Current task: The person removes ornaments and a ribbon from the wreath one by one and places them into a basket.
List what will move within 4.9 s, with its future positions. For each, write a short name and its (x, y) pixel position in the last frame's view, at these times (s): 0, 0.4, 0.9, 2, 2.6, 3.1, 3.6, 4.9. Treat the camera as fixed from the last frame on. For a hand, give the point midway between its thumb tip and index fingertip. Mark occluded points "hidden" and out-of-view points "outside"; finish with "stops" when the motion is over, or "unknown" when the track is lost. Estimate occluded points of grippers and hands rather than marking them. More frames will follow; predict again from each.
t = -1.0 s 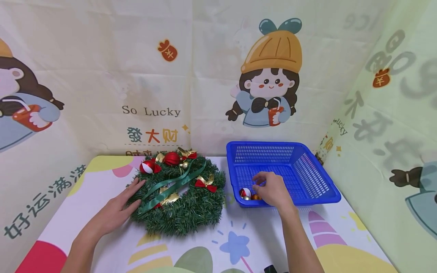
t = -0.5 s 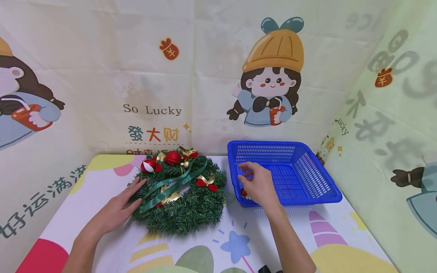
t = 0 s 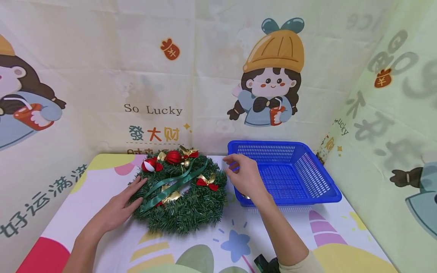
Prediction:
right hand: (223, 167) (208, 159) (193, 157) (182, 164) (184, 164) (184, 164) (183, 164) (186, 158)

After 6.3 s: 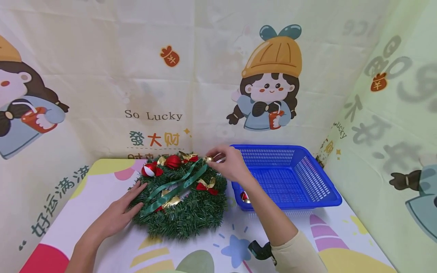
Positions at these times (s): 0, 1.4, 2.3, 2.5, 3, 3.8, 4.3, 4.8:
small gold ball ornament: (208, 160) (242, 171) (253, 181) (255, 184) (257, 190) (256, 196) stops
right hand: (205, 161) (240, 173) (252, 183) (254, 187) (257, 194) (257, 200) stops

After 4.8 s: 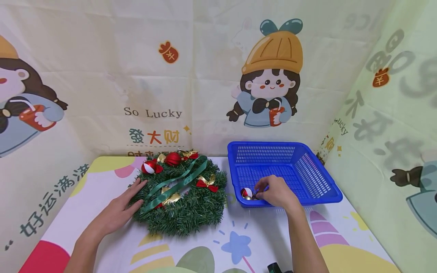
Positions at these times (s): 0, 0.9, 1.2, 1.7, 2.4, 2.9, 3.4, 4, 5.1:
right hand: (257, 196) (248, 175) (240, 171) (226, 166) (202, 159) (192, 156) (183, 158) (176, 157) (171, 158)

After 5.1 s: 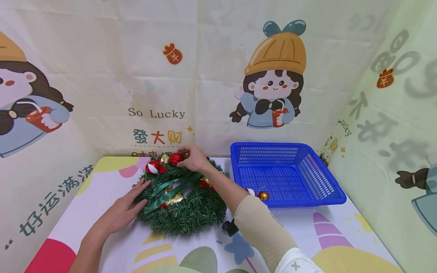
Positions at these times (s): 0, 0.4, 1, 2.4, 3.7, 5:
red ribbed ball ornament: (176, 159) (176, 159) (175, 159) (183, 157) (202, 160) (236, 167)
right hand: (175, 159) (175, 159) (174, 159) (183, 157) (204, 160) (239, 168)

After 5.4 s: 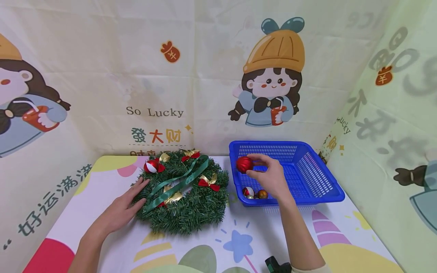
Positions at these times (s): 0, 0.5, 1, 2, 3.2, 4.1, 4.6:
red ribbed ball ornament: (244, 165) (249, 168) (252, 173) (254, 181) (256, 181) (260, 181) (260, 181)
right hand: (247, 166) (252, 169) (254, 174) (257, 181) (257, 180) (256, 174) (252, 170)

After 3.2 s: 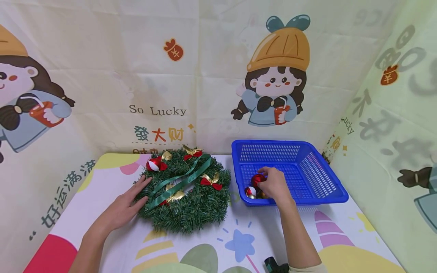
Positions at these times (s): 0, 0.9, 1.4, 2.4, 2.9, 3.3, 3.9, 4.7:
right hand: (260, 180) (258, 173) (255, 170) (223, 163) (195, 163) (183, 160) (168, 158) (155, 162)

